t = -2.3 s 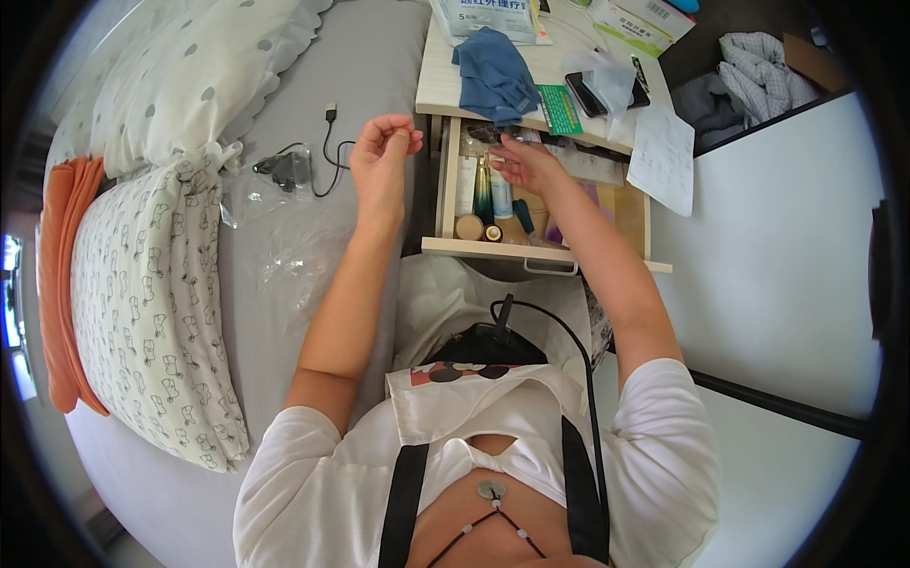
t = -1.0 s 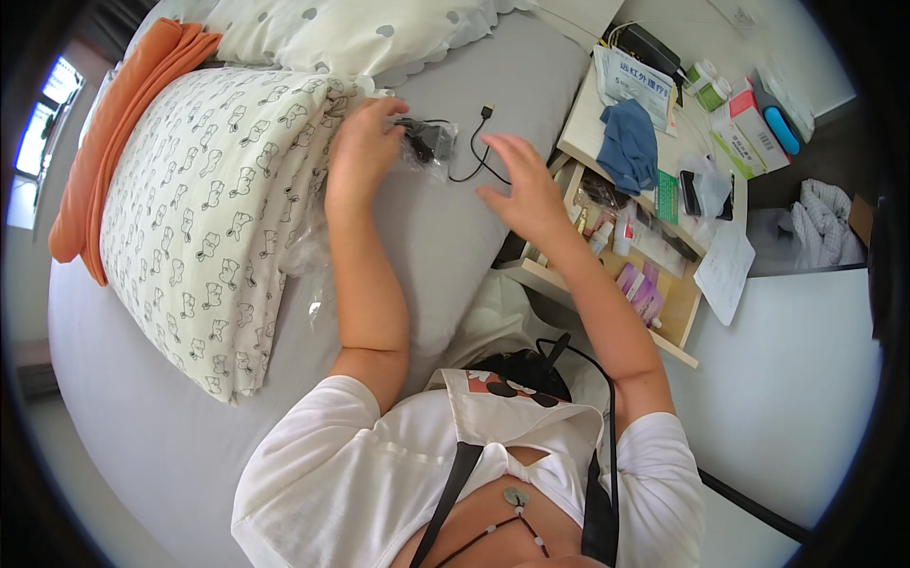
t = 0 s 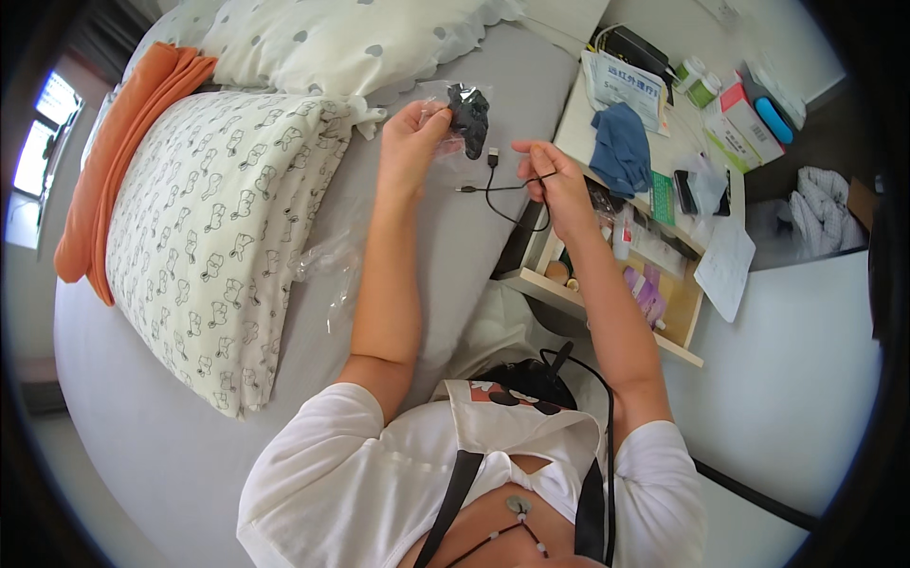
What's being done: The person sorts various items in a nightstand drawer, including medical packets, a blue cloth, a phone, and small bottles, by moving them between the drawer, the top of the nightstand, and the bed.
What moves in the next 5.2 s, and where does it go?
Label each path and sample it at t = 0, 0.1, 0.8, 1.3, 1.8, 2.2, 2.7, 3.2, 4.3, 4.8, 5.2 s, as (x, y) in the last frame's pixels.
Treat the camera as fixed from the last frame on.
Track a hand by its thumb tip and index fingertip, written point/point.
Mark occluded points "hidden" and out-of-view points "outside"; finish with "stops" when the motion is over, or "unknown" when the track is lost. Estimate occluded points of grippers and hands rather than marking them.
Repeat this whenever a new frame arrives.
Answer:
black charger in clear plastic bag: (466, 118) (486, 124) (582, 177) (659, 198) (583, 266) stops
black USB cable: (512, 196) (530, 205) (632, 250) (680, 270) (673, 282) (638, 243) (625, 260) (613, 256) hidden (620, 267) (620, 267)
left hand: (446, 110)/(452, 108) (465, 115)/(469, 113) (562, 164)/(569, 175) (557, 166)/(566, 174) (563, 175)/(569, 182) unknown
right hand: (537, 145)/(517, 150) (545, 156)/(531, 158) (598, 187)/(593, 190) (673, 215)/(674, 221) (678, 240)/(679, 224) (642, 229)/(652, 210) (637, 263)/(643, 251) (619, 278)/(623, 264) (585, 232)/(585, 226) (667, 280)/(667, 275) (697, 298)/(688, 296)

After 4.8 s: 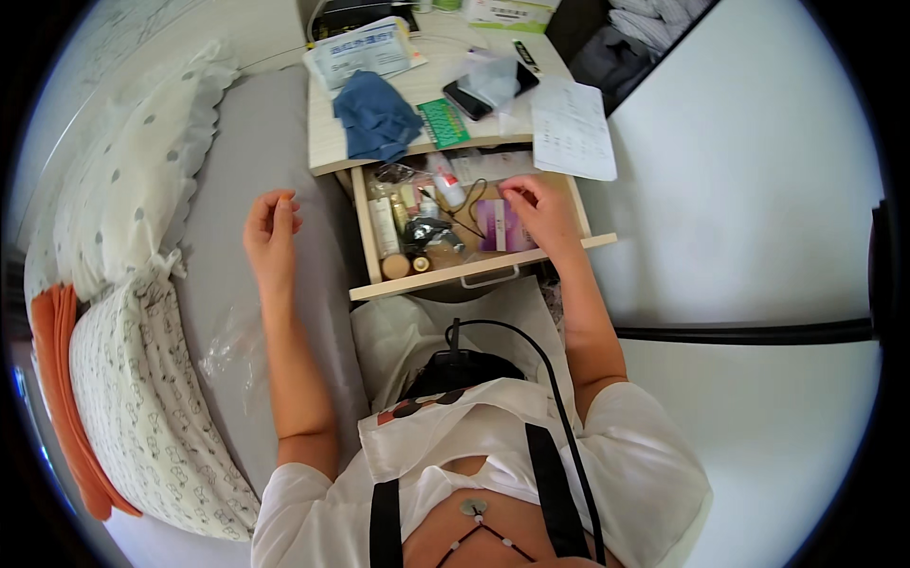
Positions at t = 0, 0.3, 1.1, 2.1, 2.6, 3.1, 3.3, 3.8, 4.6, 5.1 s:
black smartphone: (488, 89) (488, 89) (488, 89) (488, 89) (488, 89) (488, 89) (488, 89) (486, 86) (525, 131) (523, 201)
translucent plastic wrapper: (492, 81) (492, 81) (492, 81) (544, 105) (539, 102) (552, 100) (550, 105) (550, 105) (556, 118) (510, 260)
left hand: (283, 199)/(290, 194) (297, 202)/(301, 194) (301, 203)/(306, 196) (303, 201)/(309, 195) (304, 201)/(309, 195) (305, 201)/(310, 195) (305, 200)/(310, 194) (299, 196)/(306, 191) (291, 194)/(299, 188) (306, 196)/(312, 191)
right hand: (509, 193)/(508, 188) (562, 183)/(553, 187) (539, 157)/(529, 168) (574, 134)/(588, 114) (524, 135)/(537, 109) (536, 117)/(538, 100) (500, 128)/(496, 129) (474, 105)/(467, 123) (559, 174)/(546, 191) (550, 238)/(544, 252)

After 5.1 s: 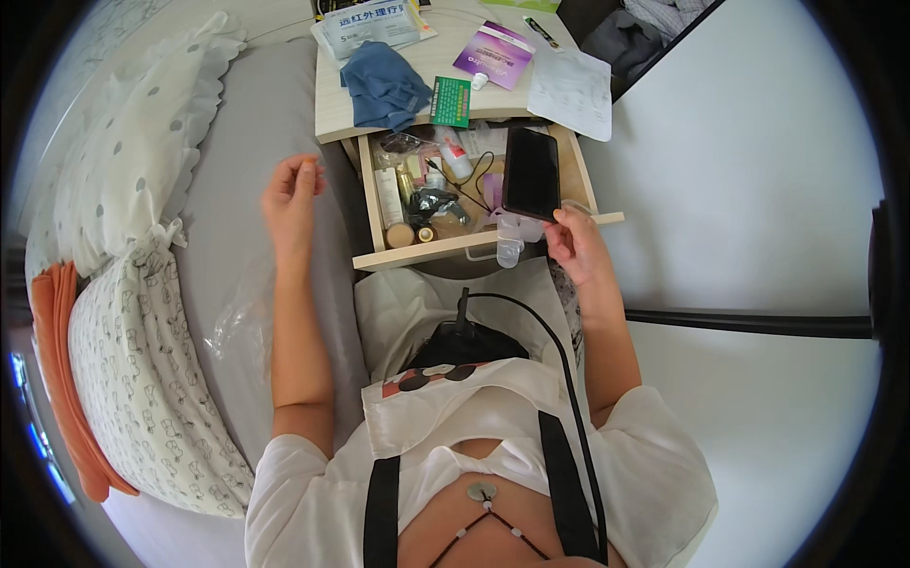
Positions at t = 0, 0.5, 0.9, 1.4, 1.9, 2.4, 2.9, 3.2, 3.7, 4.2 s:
black smartphone: (532, 173) (403, 144) (379, 148) (521, 173) (509, 145) (502, 132) stops
translucent plastic wrapper: (516, 233) (458, 188) (361, 195) (350, 165) (348, 163) (351, 167) (349, 154) (354, 157) (363, 176) (326, 180)
left hand: (311, 163)/(318, 158) (393, 221)/(389, 176) (343, 179)/(351, 173) (297, 165)/(306, 159) (295, 167)/(305, 160) (303, 167)/(310, 161) (305, 169)/(303, 152) (310, 167)/(310, 152) (351, 178)/(343, 141) (307, 170)/(308, 154)
right hand: (558, 212)/(551, 226) (451, 192)/(449, 208) (431, 196)/(424, 215) (538, 198)/(534, 210) (495, 168)/(490, 174) (502, 167)/(499, 172) (573, 101)/(571, 95) (582, 95)/(581, 82) (398, 171)/(380, 145) (496, 88)/(479, 76)

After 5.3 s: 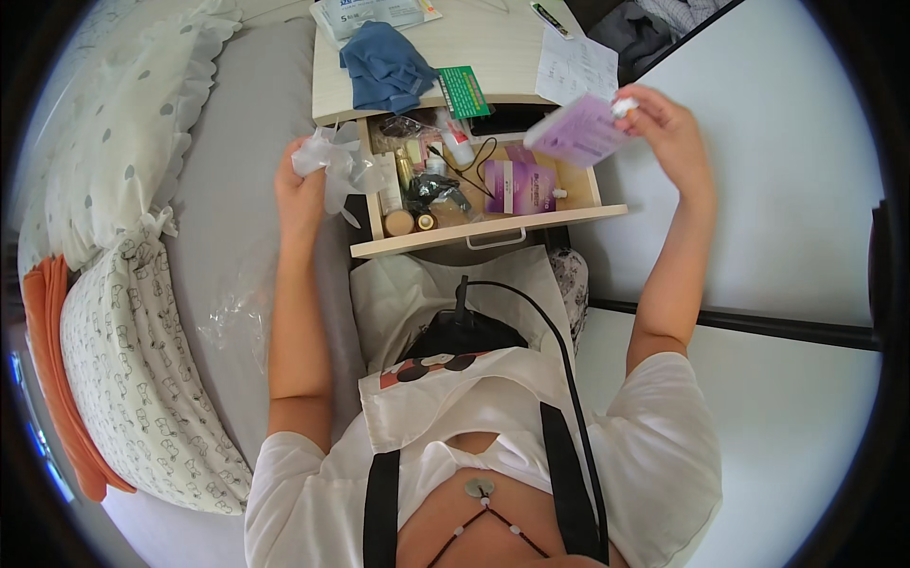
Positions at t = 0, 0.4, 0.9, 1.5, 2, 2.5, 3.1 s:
purple spouted pouch: (580, 131) (519, 182) stops
green card: (462, 92) (462, 92) (462, 92) (462, 92) (462, 92) (482, 113) (547, 150)
right hand: (630, 112)/(619, 97) (587, 161)/(585, 153) (534, 172)/(523, 162) (475, 198)/(478, 190) (478, 130)/(475, 143) (509, 123)/(510, 138) (572, 150)/(575, 154)

